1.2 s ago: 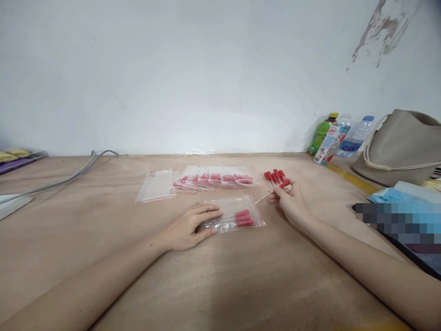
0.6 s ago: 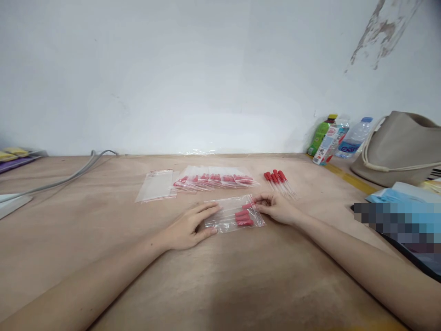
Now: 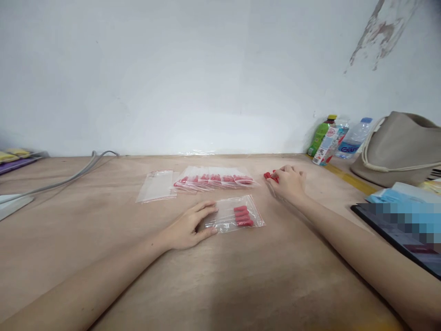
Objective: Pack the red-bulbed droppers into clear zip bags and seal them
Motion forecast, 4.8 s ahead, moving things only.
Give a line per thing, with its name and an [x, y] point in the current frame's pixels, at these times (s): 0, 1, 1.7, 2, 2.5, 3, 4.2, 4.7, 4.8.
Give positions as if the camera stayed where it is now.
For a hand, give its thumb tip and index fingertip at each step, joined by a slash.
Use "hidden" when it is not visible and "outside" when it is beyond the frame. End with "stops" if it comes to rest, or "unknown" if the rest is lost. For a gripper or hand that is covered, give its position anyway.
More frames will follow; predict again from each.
clear zip bag: [233, 213] [234, 215] [234, 214] [234, 214] [233, 214] [233, 213] [245, 176] stops
red-bulbed dropper: hidden [269, 193] [252, 201] [245, 204] [231, 208] [228, 209] hidden hidden hidden
left hand: [215, 230]/[220, 210] [216, 231]/[213, 222] [215, 231]/[220, 212] [216, 231]/[220, 211] [216, 230]/[221, 211] [216, 230]/[222, 213] [214, 223]/[218, 210] [162, 188]/[154, 184] [160, 190]/[156, 191]
right hand: [271, 178]/[273, 179] [270, 178]/[279, 173] [262, 192]/[266, 194] [254, 203]/[257, 201] [247, 201]/[246, 202] [252, 193]/[249, 194] unknown

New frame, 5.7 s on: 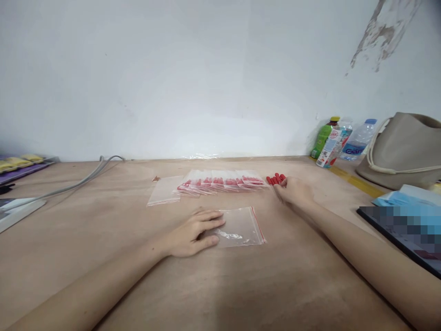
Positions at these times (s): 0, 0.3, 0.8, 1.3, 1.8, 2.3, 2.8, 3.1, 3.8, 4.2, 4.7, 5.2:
clear zip bag: [234, 227] [233, 219] stops
red-bulbed dropper: [284, 186] [282, 176] [263, 197] [250, 204] [241, 213] [239, 215] [229, 220] [230, 220] [229, 227] stops
red-bulbed dropper: hidden hidden hidden hidden hidden hidden hidden hidden [276, 188] [275, 187] [261, 176] [260, 198]
left hand: [217, 240]/[228, 221] [219, 237]/[226, 216] [216, 234]/[224, 214] [216, 233]/[223, 212] [217, 233]/[225, 211] [217, 235]/[226, 212] [218, 236]/[227, 214] [218, 236]/[227, 214] [216, 231]/[214, 223] [213, 224]/[209, 226] [213, 227]/[209, 226] [215, 230]/[209, 226]
right hand: [276, 185]/[282, 189] [278, 177]/[282, 183] [257, 193]/[269, 182] [259, 198]/[257, 198] [249, 216]/[251, 209] [249, 219]/[251, 213] [243, 214]/[241, 224] [238, 215]/[245, 222] [274, 186]/[278, 188] [275, 189]/[278, 195] [263, 183]/[265, 182] [257, 193]/[256, 195]

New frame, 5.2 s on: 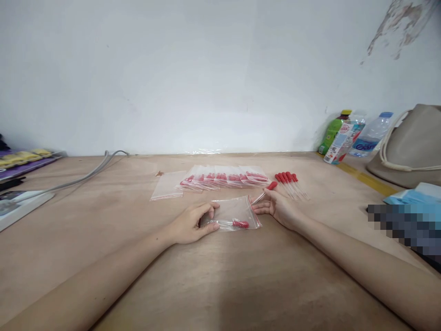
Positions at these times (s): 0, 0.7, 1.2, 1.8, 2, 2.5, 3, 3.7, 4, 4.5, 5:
red-bulbed dropper: [263, 194] [240, 215] [232, 219] stops
red-bulbed dropper: hidden hidden hidden [285, 185] [285, 185] [270, 192] [246, 209] [231, 215] stops
red-bulbed dropper: hidden hidden hidden hidden hidden hidden [281, 186] [282, 185] [279, 186] [269, 191] [252, 200]
left hand: [217, 226]/[211, 221] [219, 227]/[223, 206] [220, 228]/[225, 208] [219, 228]/[227, 211] [219, 228]/[226, 210] [220, 228]/[226, 210] [219, 227]/[226, 203] stops
right hand: [260, 190]/[260, 191] [246, 216]/[244, 213] [257, 198]/[251, 196] [279, 184]/[287, 183] [282, 184]/[287, 182] [266, 185]/[283, 168] [256, 209]/[253, 205] [280, 182]/[282, 185] [280, 184]/[285, 191] [261, 189]/[276, 171] [261, 197]/[259, 196]

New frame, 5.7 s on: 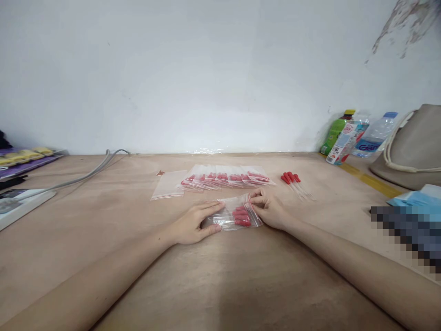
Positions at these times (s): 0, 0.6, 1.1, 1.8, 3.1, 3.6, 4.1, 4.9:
clear zip bag: [234, 213] [235, 213] [235, 213] [234, 213] [235, 214] [245, 190] [253, 173] [258, 173]
clear zip bag: [168, 185] [168, 185] [168, 185] [168, 185] [168, 185] [168, 186] [168, 194] [224, 224]
red-bulbed dropper: hidden [292, 185] [276, 180] [248, 204] [230, 206] hidden hidden hidden
left hand: [221, 228]/[228, 205] [220, 228]/[226, 207] [220, 228]/[227, 207] [221, 228]/[228, 203] [221, 228]/[228, 203] [183, 185]/[179, 176] [198, 205]/[183, 205] [222, 234]/[230, 214]
right hand: [246, 204]/[244, 207] [287, 183]/[293, 188] [273, 178]/[285, 165] [258, 206]/[259, 197] [245, 201]/[248, 206] unknown

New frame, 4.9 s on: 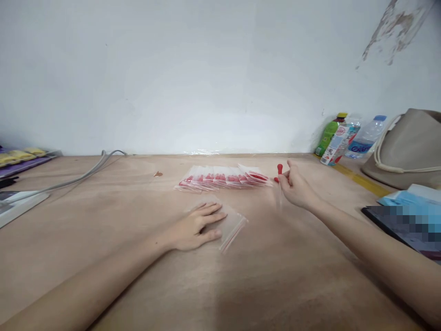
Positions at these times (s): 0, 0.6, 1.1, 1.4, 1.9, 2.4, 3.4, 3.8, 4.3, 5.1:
clear zip bag: [222, 224] [222, 221] [220, 217] [223, 218] [229, 217] [227, 215] [230, 216] stops
red-bulbed dropper: [280, 182] [262, 198] [242, 214] [239, 216] [228, 220] [229, 223] [230, 227] stops
red-bulbed dropper: hidden [285, 187] [285, 187] [285, 187] [285, 187] [285, 187] [285, 175] [263, 200] [236, 217] [230, 223]
left hand: [220, 234]/[227, 215] [223, 234]/[232, 215] [227, 231]/[229, 206] [224, 228]/[227, 205] [221, 231]/[227, 208] [221, 231]/[223, 216] [221, 232]/[226, 209] [222, 232]/[227, 207] [221, 233]/[226, 205] [221, 234]/[212, 224]
right hand: [277, 178]/[283, 162] [264, 192]/[272, 188] [252, 219]/[256, 213] [249, 219]/[252, 214] [242, 219]/[241, 221] [241, 220]/[244, 218] [282, 175]/[290, 163] [264, 191]/[266, 192] [246, 218]/[247, 212] [289, 184]/[295, 187]

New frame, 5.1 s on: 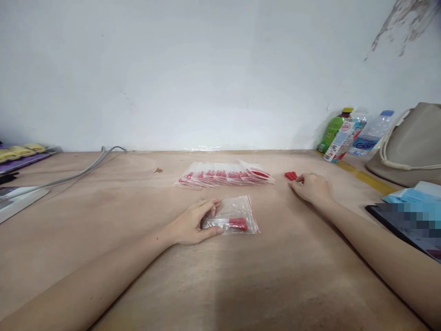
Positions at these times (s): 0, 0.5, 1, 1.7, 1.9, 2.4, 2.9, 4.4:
red-bulbed dropper: [295, 181] [293, 167] [260, 201] [229, 214] stops
red-bulbed dropper: hidden hidden [297, 182] [297, 182] [295, 182] [293, 183] [293, 170] [229, 213]
left hand: [221, 231]/[212, 221] [213, 220]/[213, 222] [216, 227]/[225, 205] [216, 228]/[225, 205] [217, 229]/[225, 209] [217, 228]/[224, 214] unknown
right hand: [291, 181]/[297, 184] [289, 168]/[300, 157] [264, 191]/[264, 190] [247, 210]/[240, 208] [281, 180]/[279, 178] [290, 183]/[292, 187] [291, 167]/[295, 164] [278, 179]/[278, 177]

